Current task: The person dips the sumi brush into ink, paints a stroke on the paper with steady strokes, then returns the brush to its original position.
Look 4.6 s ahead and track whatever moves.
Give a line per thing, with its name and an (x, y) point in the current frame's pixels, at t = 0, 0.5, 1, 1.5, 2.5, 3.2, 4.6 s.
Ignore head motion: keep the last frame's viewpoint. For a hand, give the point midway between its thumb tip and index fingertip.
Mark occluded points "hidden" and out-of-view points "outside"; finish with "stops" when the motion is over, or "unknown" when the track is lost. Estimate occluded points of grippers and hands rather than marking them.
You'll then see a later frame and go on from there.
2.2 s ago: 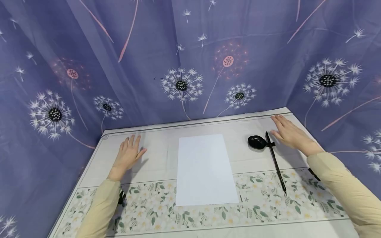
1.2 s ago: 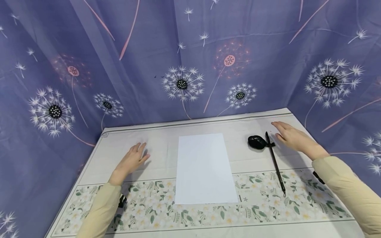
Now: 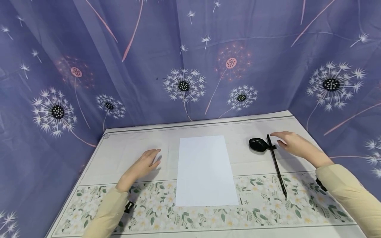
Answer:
black sumi brush: (277, 166) (277, 166) (277, 166) (277, 166) (277, 167) (266, 162) (277, 124)
left hand: (162, 155) (166, 158) (174, 166) (179, 175) (182, 179) (184, 180) unknown
right hand: (277, 138) (280, 145) (277, 151) (276, 156) (276, 161) (266, 159) (271, 131)

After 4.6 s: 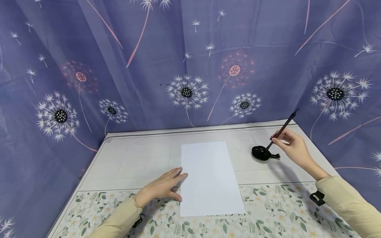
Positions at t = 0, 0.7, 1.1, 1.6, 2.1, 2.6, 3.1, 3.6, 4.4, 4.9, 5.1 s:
black sumi brush: (280, 132) (279, 131) (281, 130) (288, 128) (289, 127) (277, 121) (264, 119) (246, 120) (227, 126) (219, 131) (216, 132)
right hand: (275, 138) (275, 137) (277, 136) (284, 132) (287, 127) (275, 122) (260, 120) (243, 124) (226, 131) (217, 134) (215, 136)

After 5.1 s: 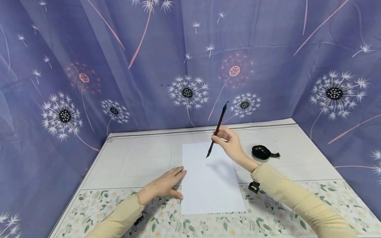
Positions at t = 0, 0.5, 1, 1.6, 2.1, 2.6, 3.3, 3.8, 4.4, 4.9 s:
black sumi brush: (217, 131) (211, 135) (207, 137) (206, 138) (204, 141) (205, 142) (208, 142) (214, 141) (222, 139) (225, 138)
right hand: (215, 135) (209, 138) (205, 141) (204, 143) (203, 145) (203, 146) (206, 146) (212, 144) (220, 144) (224, 142)

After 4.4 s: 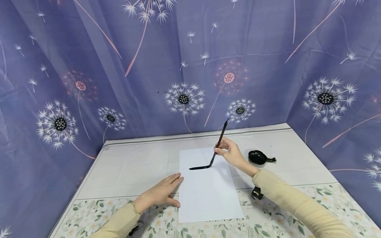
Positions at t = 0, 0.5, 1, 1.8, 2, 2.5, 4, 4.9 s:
black sumi brush: (218, 144) (222, 143) (228, 132) (236, 152) (237, 155) (239, 160) (247, 167) (252, 172)
right hand: (217, 149) (221, 147) (227, 137) (234, 148) (236, 150) (239, 153) (248, 161) (253, 166)

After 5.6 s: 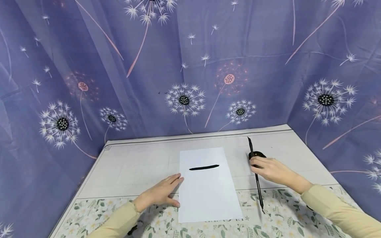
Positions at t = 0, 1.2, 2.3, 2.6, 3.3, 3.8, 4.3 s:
black sumi brush: (256, 173) (264, 176) (268, 178) (269, 178) (271, 178) (273, 179) (275, 180)
right hand: (257, 167) (265, 171) (269, 172) (272, 173) (272, 173) (273, 174) (276, 174)

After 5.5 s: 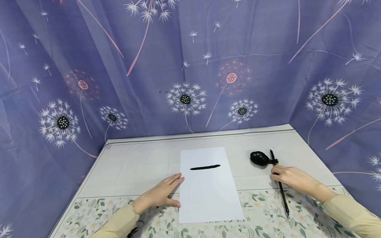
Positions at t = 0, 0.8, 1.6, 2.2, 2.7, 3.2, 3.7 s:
right hand: (279, 176) (280, 178) (281, 178) (280, 176) (274, 173) (272, 170) unknown

